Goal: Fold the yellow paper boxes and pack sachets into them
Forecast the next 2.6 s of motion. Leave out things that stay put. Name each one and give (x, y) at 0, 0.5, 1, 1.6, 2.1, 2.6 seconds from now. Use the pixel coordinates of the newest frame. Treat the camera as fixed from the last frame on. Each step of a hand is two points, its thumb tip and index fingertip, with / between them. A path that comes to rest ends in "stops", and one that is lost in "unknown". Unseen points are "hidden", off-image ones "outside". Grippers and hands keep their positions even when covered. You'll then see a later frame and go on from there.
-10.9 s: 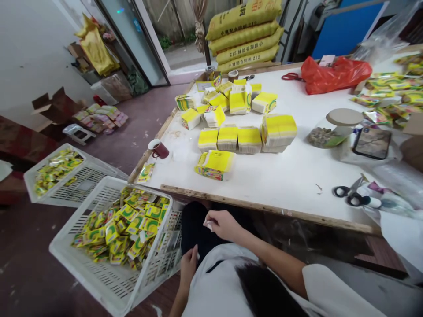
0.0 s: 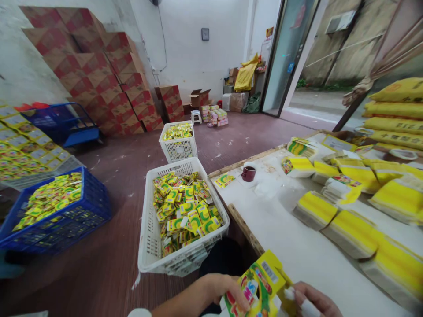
stack of flat yellow paper boxes: (258, 289) (262, 283) (256, 291) (254, 304) (256, 315) (256, 313)
left hand: (245, 313)/(256, 302) (241, 308)/(252, 294) (241, 308)/(253, 305) (238, 301)/(250, 301) outside (240, 315)/outside

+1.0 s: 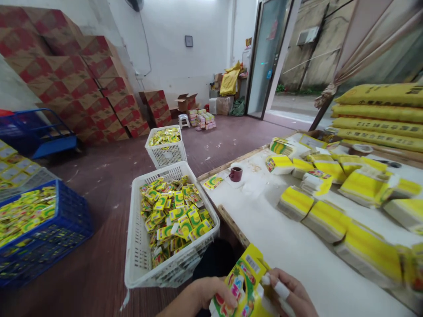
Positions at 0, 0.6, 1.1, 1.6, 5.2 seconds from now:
stack of flat yellow paper boxes: (246, 287) (244, 300) (246, 309) (246, 307) (268, 282)
left hand: (232, 306)/(244, 301) (229, 300)/(241, 297) (233, 316)/(247, 316) (231, 313)/outside unknown

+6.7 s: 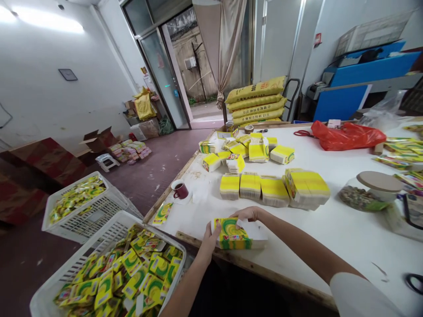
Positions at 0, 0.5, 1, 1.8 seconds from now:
stack of flat yellow paper boxes: (238, 233) (239, 232) (237, 235) (230, 230)
left hand: (218, 222)/(216, 220) (223, 221)/(219, 220) (223, 217)/(219, 216) (197, 255)/(194, 251)
right hand: (238, 231)/(228, 230) (248, 210)/(243, 207) (258, 223)/(252, 220) (239, 230)/(241, 223)

